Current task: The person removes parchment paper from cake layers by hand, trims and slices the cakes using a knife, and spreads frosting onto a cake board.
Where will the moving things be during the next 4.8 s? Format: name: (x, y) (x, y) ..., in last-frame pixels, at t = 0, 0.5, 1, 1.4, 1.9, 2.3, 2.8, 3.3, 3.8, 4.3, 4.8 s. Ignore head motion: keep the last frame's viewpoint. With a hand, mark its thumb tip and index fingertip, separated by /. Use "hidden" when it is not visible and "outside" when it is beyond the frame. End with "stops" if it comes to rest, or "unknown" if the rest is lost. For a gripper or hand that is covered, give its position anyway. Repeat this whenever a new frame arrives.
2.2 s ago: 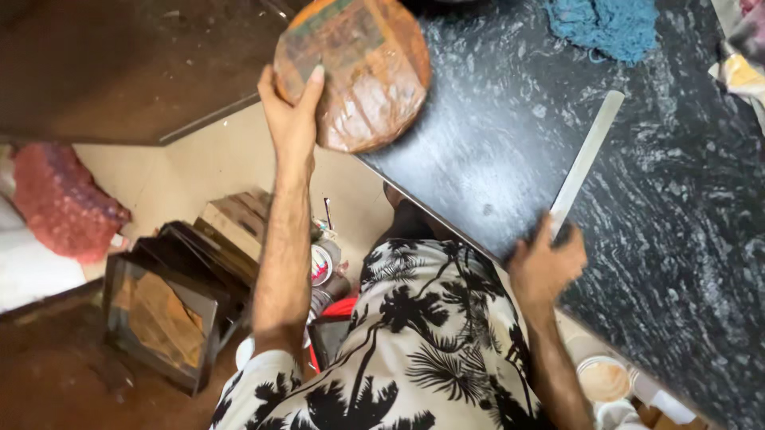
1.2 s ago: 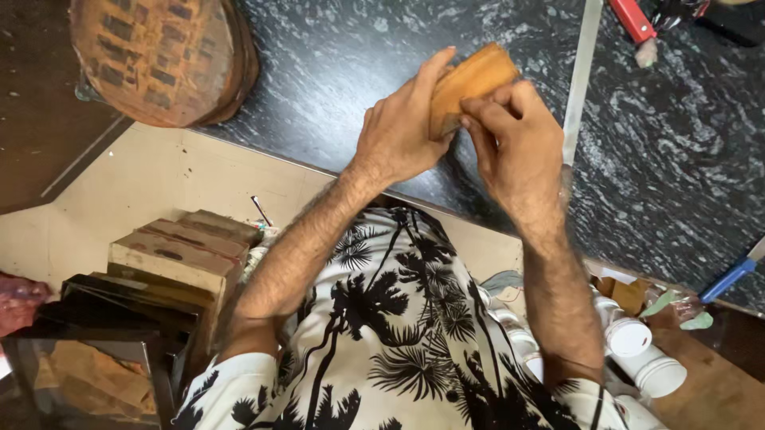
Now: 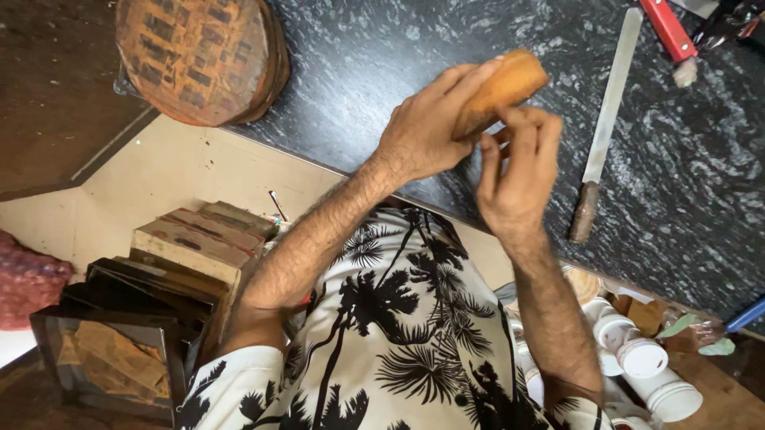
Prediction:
light orange round cake layer: (500, 93) (516, 87) (533, 127) (518, 117) (504, 110) (437, 85) (432, 59) (365, 59) outside stops
darker brown round cake layer: (195, 54) (195, 54) (195, 54) (195, 54) (195, 54) (195, 54) (195, 54) (195, 54) (247, 58) (318, 70) (455, 110)
brown parchment paper sheet: hidden hidden (475, 190) (482, 168) (491, 141) (508, 129) (503, 123) (485, 166) (503, 119) (557, 156) (515, 151)
dark-patterned parchment paper sheet: (191, 51) (191, 51) (191, 51) (191, 51) (191, 51) (191, 51) (191, 51) (191, 51) (246, 57) (320, 66) (460, 126)
left hand: (473, 141)/(494, 59) (474, 141)/(498, 61) (470, 81)/(509, 61) (492, 108)/(504, 47) (475, 94)/(488, 45) (344, 28)/(386, 29) (454, 77)/(437, 15) (368, 133)/(360, 107) (198, 72)/(147, 72) (278, 100)/(248, 73) (430, 169)/(424, 76)
right hand: (492, 138)/(502, 111) (495, 132)/(499, 126) (532, 183)/(524, 125) (525, 148)/(529, 130) (500, 156)/(495, 151) (560, 174)/(556, 167) (491, 163)/(508, 150) (498, 198)/(503, 153) (494, 158)/(509, 115) (565, 160)/(578, 153) (503, 126)/(501, 111)

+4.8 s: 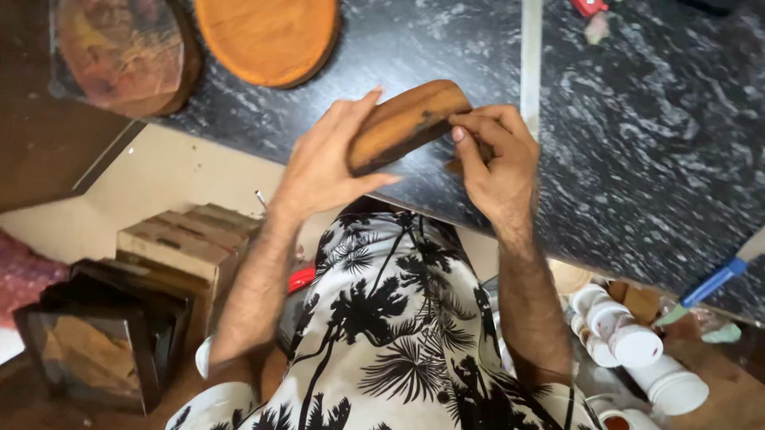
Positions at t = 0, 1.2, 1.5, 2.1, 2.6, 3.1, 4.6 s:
darker brown round cake layer: (406, 125) (373, 144) (393, 125) (398, 143) (404, 140) (384, 125) (374, 146)
brown parchment paper sheet: (469, 158) (406, 212) (410, 201) hidden hidden hidden hidden
dark-patterned parchment paper sheet: (412, 141) (390, 169) hidden hidden hidden (394, 141) (423, 128)
left hand: (392, 182)/(373, 94) (362, 96)/(396, 123) (378, 112)/(393, 60) (410, 160)/(418, 102) (416, 160)/(424, 104) (350, 126)/(374, 68) (377, 181)/(373, 94)
right hand: (454, 135)/(450, 121) (409, 184)/(412, 151) (398, 195)/(413, 143) (434, 157)/(442, 152) (439, 151)/(444, 145) (427, 170)/(426, 169) (413, 140)/(433, 120)

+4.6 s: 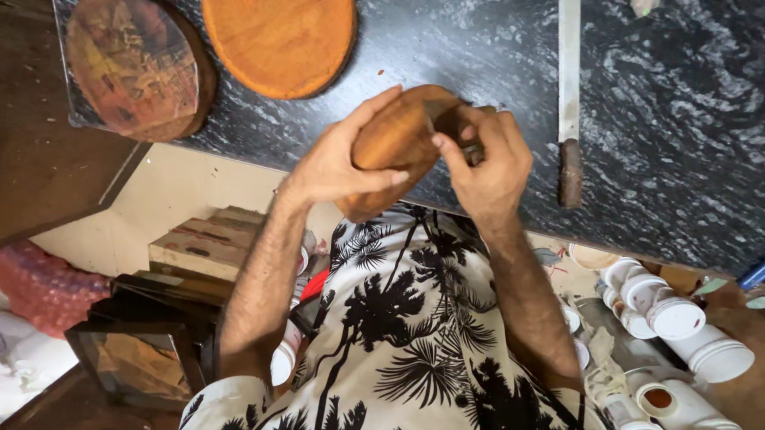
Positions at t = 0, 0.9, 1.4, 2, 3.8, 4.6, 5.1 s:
darker brown round cake layer: (398, 146) (379, 154) (388, 153) (375, 159) (415, 101) (506, 82) (444, 75)
dark-patterned parchment paper sheet: (452, 124) (517, 126) (461, 110) (476, 120) hidden hidden hidden
long knife with wooden handle: (569, 90) (569, 90) (569, 90) (569, 90) (569, 90) (591, 151) (582, 146)
left hand: (403, 180)/(398, 85) (352, 184)/(352, 106) (374, 202)/(378, 121) (345, 194)/(340, 118) (472, 95)/(445, 31) (471, 160)/(416, 117) (467, 39)/(433, 42)
right hand: (443, 134)/(465, 112) (574, 106)/(573, 108) (437, 136)/(437, 130) (507, 112)/(518, 96) (685, 328)/(683, 326) (529, 242)/(548, 232) (531, 213)/(547, 206)

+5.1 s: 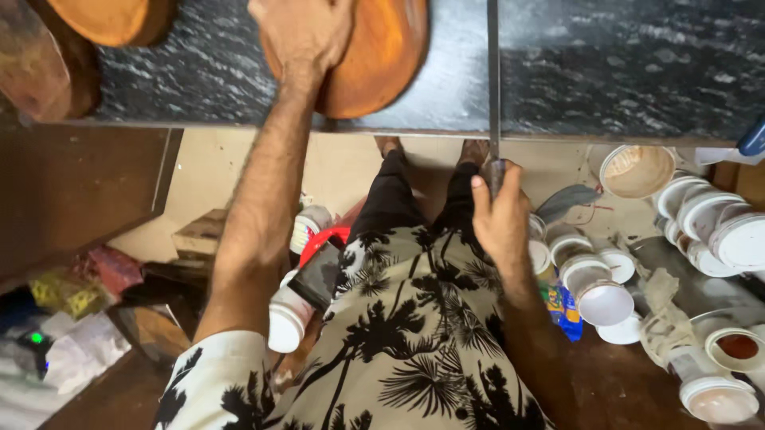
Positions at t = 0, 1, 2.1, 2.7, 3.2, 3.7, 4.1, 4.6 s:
darker brown round cake layer: (347, 42) (338, 34) (351, 77) (380, 65) (370, 56) (374, 55) (381, 47) (386, 32)
long knife with wooden handle: (494, 90) (470, 64) (425, 150) (485, 119) (481, 121) (458, 107) (423, 118) (390, 122)
left hand: outside/(328, 8) outside (417, 86)/(401, 33) (367, 47)/outside (445, 83)/(454, 21) (424, 56)/(407, 13) (433, 49)/outside (436, 39)/outside
right hand: (475, 178)/(495, 167) (459, 160)/(476, 151) (402, 229)/(422, 222) (472, 179)/(473, 184) (459, 188)/(450, 187) (434, 160)/(415, 169) (411, 153)/(398, 173) (387, 153)/(377, 169)

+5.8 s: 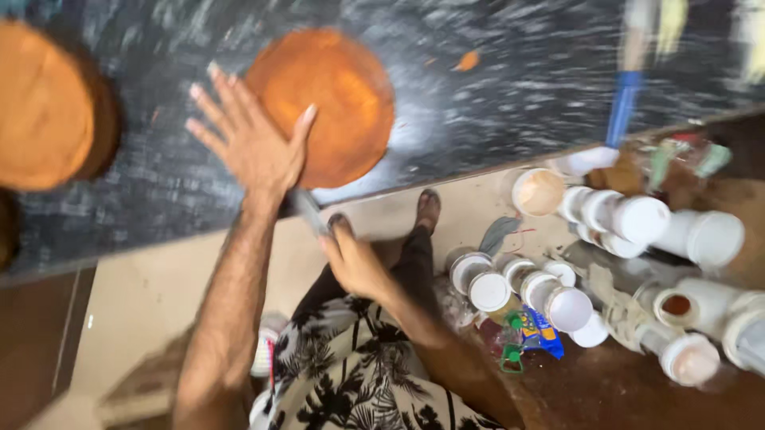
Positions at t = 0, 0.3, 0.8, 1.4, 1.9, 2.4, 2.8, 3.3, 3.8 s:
darker brown round cake layer: (318, 107) (287, 31) stops
long knife with wooden handle: (306, 205) (466, 200) (373, 17) stops
blue-handled icing spatula: (635, 42) (635, 42) outside outside outside outside outside outside outside
left hand: (309, 109)/(226, 76) (322, 106)/(248, 65) (279, 82)/(211, 46) (277, 63)/(211, 39) (268, 57)/(200, 31) (266, 66)/(198, 39) (257, 65)/(192, 48) (254, 71)/(194, 65) (258, 67)/(202, 55)
right hand: (324, 244)/(332, 244) (478, 287)/(482, 288) (508, 67)/(546, 38) (590, 56)/(600, 37) outside outside (571, 115)/(587, 84) (731, 92)/(755, 68) outside

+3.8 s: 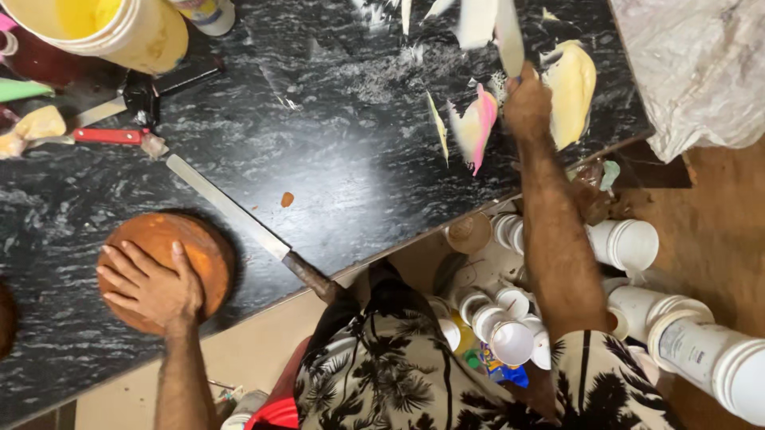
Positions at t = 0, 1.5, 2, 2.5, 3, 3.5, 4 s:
blue-handled icing spatula: (510, 42) (534, 112) (466, 153) (483, 133) (497, 117) (508, 130) (449, 169)
left hand: (176, 244)/(122, 243) (177, 232)/(123, 236) (184, 217)/(130, 217) (191, 216)/(139, 214) (213, 209)/(160, 209) (194, 216)/(135, 216) (202, 219)/(151, 220)
right hand: (508, 81)/(518, 68) (550, 165)/(560, 143) (503, 196)/(496, 163) (508, 193)/(501, 161) (520, 164)/(532, 139) (499, 183)/(508, 155) (455, 208)/(453, 204)

